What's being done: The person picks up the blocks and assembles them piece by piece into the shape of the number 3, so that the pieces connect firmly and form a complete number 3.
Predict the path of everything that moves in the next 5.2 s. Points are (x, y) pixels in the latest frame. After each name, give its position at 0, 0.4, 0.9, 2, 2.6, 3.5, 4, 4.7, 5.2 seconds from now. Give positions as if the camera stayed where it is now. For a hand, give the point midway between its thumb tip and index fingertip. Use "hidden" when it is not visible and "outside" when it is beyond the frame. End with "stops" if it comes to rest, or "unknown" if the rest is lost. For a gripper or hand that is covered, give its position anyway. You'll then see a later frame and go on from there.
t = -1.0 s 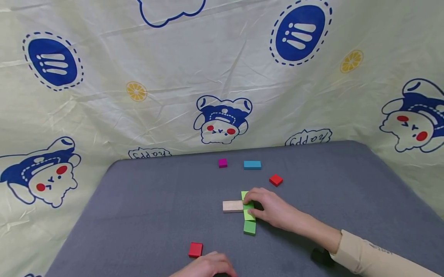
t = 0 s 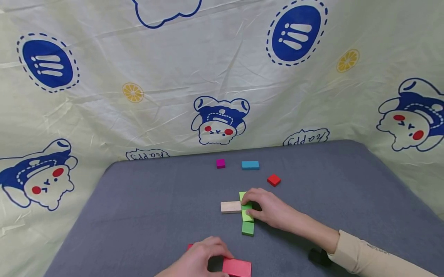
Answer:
long red rectangular block: (237, 268) (227, 241) (230, 239) stops
small red square block: (190, 246) hidden hidden hidden hidden (193, 251) (196, 245) (206, 231) (211, 230)
left hand: (240, 265) (231, 241) (234, 238) (236, 240) (234, 232) (208, 247) (208, 246) (218, 231) (223, 231)

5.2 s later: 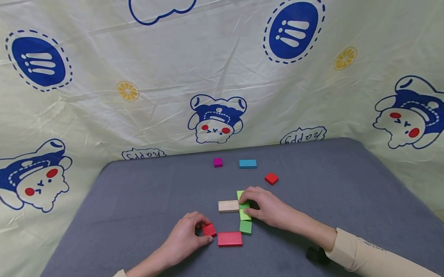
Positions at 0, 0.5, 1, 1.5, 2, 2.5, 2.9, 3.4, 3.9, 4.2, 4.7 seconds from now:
left hand: (220, 231) (222, 230) (222, 230) (216, 216) (220, 206) (228, 203) stops
right hand: (249, 207) (249, 208) (249, 208) (250, 208) (249, 208) (249, 207) (249, 207) (249, 207) (249, 207) (249, 206) (260, 191)

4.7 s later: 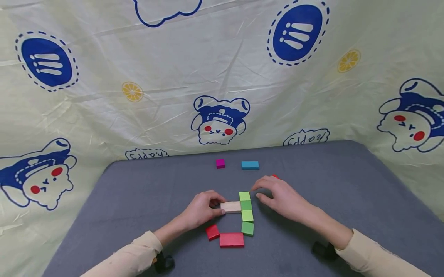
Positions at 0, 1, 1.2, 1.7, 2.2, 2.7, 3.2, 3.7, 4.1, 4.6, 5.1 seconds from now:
small red square block: (275, 176) (273, 181) (274, 181) (270, 181) (258, 182) (250, 181) (244, 183) stops
right hand: (262, 193) (280, 180) (280, 180) (277, 180) (265, 182) (257, 182) (250, 183) stops

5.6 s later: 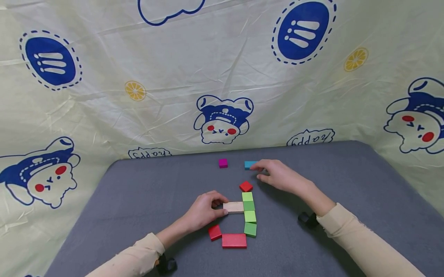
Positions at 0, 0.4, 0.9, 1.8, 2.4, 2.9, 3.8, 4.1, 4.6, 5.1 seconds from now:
blue rectangular block: (250, 165) (250, 165) (253, 165) (253, 168) (248, 170) (238, 173) (232, 177) stops
right hand: (261, 173) (262, 165) (264, 163) (265, 169) (259, 171) (251, 172) (244, 176) stops

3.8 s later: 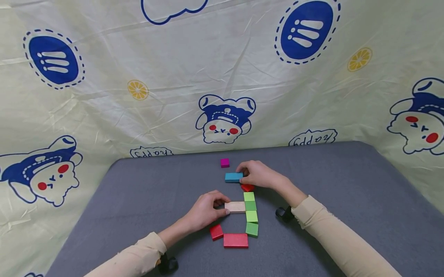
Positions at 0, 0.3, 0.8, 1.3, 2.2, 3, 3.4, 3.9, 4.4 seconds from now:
right hand: (246, 176) (246, 176) (245, 175) (246, 177) (246, 178) (248, 176) (251, 187) (255, 201) (256, 206)

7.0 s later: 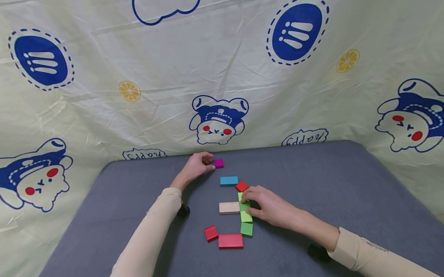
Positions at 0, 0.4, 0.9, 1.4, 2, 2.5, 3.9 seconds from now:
small magenta square block: (219, 164) (219, 163) (217, 164) (212, 167) (208, 173) (209, 179) (214, 183)
left hand: (222, 162) (226, 162) (224, 165) (220, 168) (216, 173) (216, 179) (222, 184)

